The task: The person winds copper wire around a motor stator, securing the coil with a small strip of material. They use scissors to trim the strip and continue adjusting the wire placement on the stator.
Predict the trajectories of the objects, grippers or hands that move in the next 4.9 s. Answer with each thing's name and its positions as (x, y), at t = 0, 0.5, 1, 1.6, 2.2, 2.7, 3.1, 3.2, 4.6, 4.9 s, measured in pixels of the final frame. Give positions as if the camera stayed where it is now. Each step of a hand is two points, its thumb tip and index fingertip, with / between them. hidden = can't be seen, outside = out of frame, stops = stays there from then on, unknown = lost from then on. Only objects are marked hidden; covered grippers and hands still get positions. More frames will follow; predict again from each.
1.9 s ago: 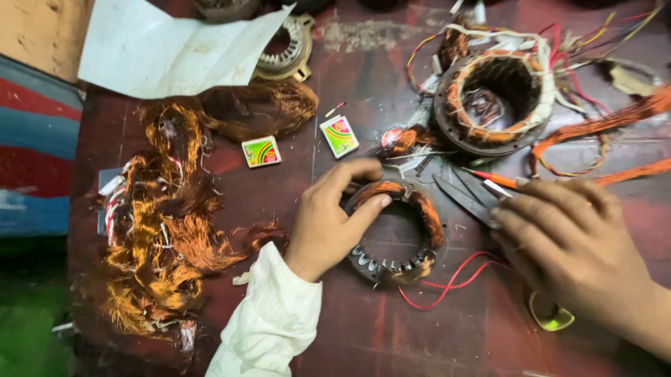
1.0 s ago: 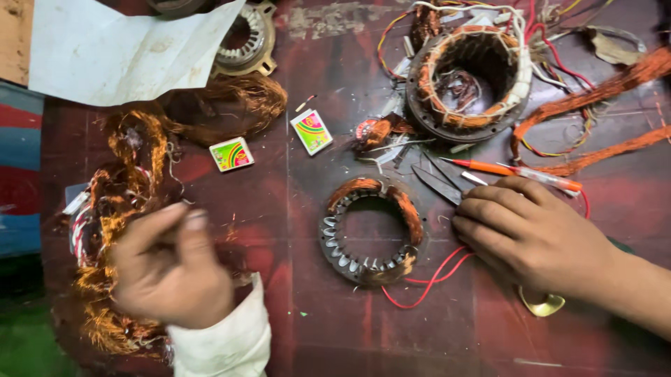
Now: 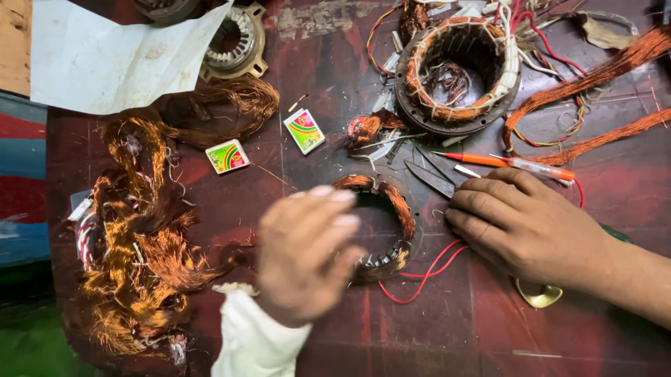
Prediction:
small stator ring with copper coils: (375, 225) (373, 224) (369, 227) (366, 230) (365, 231) (367, 229) (365, 234) (364, 235) (362, 220) (365, 220)
left hand: (360, 246)/(346, 219) (404, 264)/(409, 199) (389, 232)/(392, 216) (361, 238)/(382, 222) (368, 236)/(377, 226) (361, 230)/(369, 200) (345, 217)/(354, 194) (348, 217)/(348, 188) (407, 317)/(374, 252) (397, 288)/(382, 242)
right hand: (471, 242)/(448, 210) (478, 244)/(448, 210) (482, 249)/(446, 214) (484, 249)/(450, 215) (485, 250)/(449, 217) (486, 250)/(451, 216) (484, 253)/(450, 218) (477, 253)/(447, 220) (550, 191)/(527, 144) (545, 182)/(533, 136)

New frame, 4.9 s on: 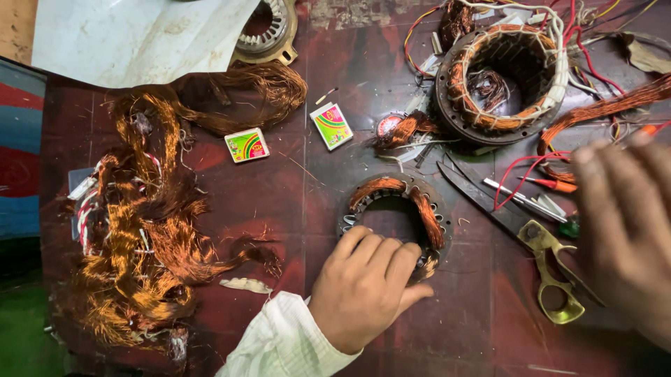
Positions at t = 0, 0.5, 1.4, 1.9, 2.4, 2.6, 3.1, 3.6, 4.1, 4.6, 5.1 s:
orange tester probes with red wire: (556, 178) (573, 195) stops
left hand: (427, 298)/(416, 250) (430, 302)/(416, 256) (394, 316)/(368, 290) (399, 296)/(416, 265) (363, 288)/(366, 194) (388, 296)/(373, 182) (384, 296)/(362, 184) (412, 308)/(369, 180) (407, 277)/(371, 183) (390, 261)/(372, 198) (390, 262)/(370, 199)
right hand: (588, 200)/(584, 152) (524, 251)/(489, 207) (514, 254)/(488, 200) (514, 249)/(490, 200) (497, 285)/(467, 248) (461, 289)/(415, 247) (433, 282)/(429, 266) (436, 285)/(417, 245) (417, 262)/(418, 241) (444, 253)/(409, 230) (445, 268)/(446, 248)

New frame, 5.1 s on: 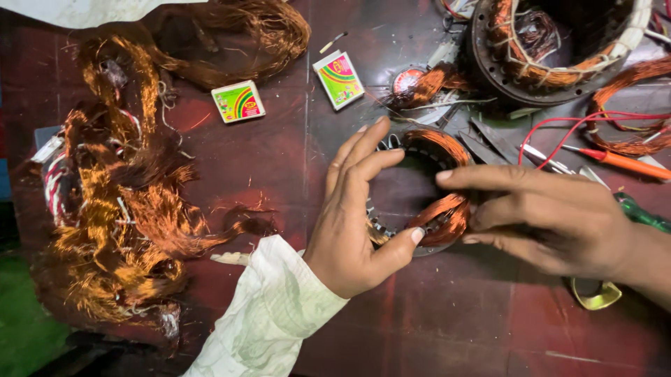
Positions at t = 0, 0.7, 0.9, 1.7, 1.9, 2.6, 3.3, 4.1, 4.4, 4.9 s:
left hand: (411, 231)/(392, 158) (433, 249)/(396, 144) (419, 244)/(393, 151) (422, 235)/(392, 174) (423, 237)/(393, 171) (426, 248)/(400, 145) (419, 238)/(393, 151) (421, 242)/(393, 165) (420, 238)/(394, 164) (417, 241)/(396, 160)
right hand: (475, 238)/(480, 216) (475, 248)/(493, 218) (471, 245)/(482, 216) (476, 251)/(475, 228) (478, 254)/(474, 232) (459, 225)/(453, 199) (462, 247)/(449, 205) (468, 253)/(468, 231) (475, 256)/(456, 221) (477, 260)/(449, 233)

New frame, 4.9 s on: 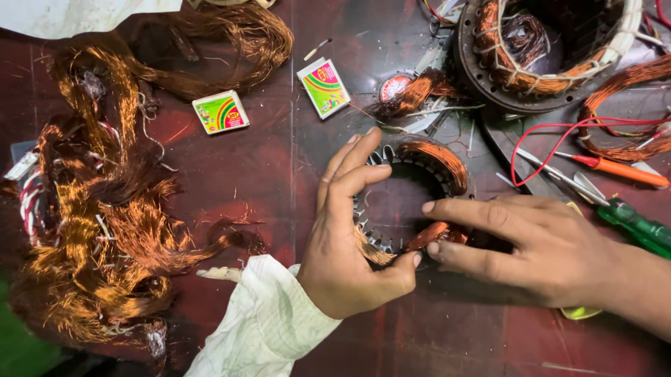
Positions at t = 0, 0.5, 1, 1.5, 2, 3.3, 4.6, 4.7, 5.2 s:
small stator ring with copper coils: (412, 203) (412, 204) (410, 199) (412, 202) (411, 204) (426, 218) (430, 217) stops
left hand: (406, 252)/(381, 172) (408, 254)/(390, 186) (408, 255)/(405, 239) (410, 259)/(408, 244) (411, 256)/(404, 249) (415, 266)/(406, 168) (430, 279)/(396, 241) (418, 277)/(392, 260) (459, 279)/(438, 248)
right hand: (468, 270)/(438, 244) (471, 265)/(442, 244) (464, 265)/(444, 238) (461, 270)/(452, 238) (452, 269)/(454, 236) (457, 269)/(444, 160) (528, 183)/(504, 143) (517, 188)/(492, 145) (506, 202)/(484, 150)

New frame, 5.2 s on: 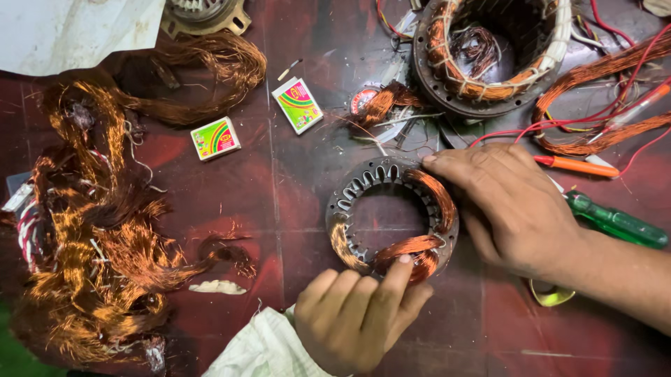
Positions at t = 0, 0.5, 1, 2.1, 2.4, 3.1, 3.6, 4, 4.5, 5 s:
small stator ring with copper coils: (392, 220) (393, 220) (391, 222) (390, 218) (385, 219) (378, 220) (378, 224) (375, 222) (383, 220) (383, 221)
left hand: (424, 279)/(400, 253) (422, 285)/(407, 261) (419, 296)/(407, 266) (416, 282)/(401, 263) (403, 267)/(337, 210) (396, 262)/(328, 190) (384, 260)/(325, 182) (376, 249)/(327, 176) (348, 248)/(347, 228) (388, 315)/(398, 306)
right hand: (465, 202)/(437, 156) (465, 205)/(437, 157) (466, 202)/(433, 157) (437, 256)/(431, 217) (432, 253)/(426, 222) (462, 257)/(427, 255) (461, 282)/(440, 252) (439, 250)/(442, 239) (448, 248)/(451, 246) (452, 246)/(453, 245)

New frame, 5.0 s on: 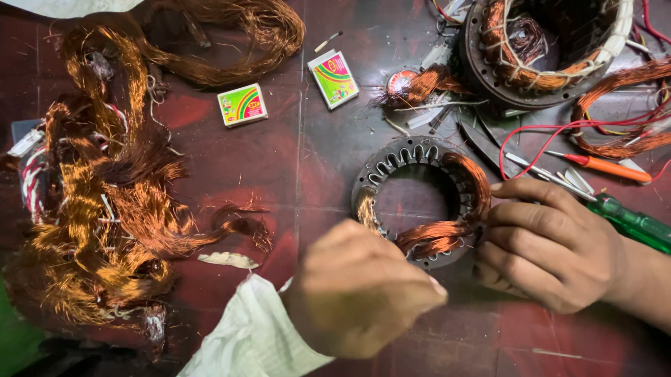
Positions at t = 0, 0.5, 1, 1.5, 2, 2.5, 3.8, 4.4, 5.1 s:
green and pink matchbox: (333, 80) (333, 80) (333, 80) (333, 80) (333, 80) (333, 80) (487, 279) (507, 293) (528, 267)
left hand: (420, 301)/(435, 292) (438, 294)/(452, 268) (446, 286)/(458, 265) (441, 295)/(460, 275) (315, 211)/(298, 194) (345, 123)/(305, 55) (463, 287)/(484, 297) (503, 311)/(506, 289) (426, 256)/(448, 253)
right hand: (484, 237)/(486, 236) (515, 244)/(524, 238) (508, 255)/(499, 235) (527, 298)/(525, 280) outside outside (554, 294)/(573, 246) (520, 276)/(529, 250) (534, 259)/(545, 228)

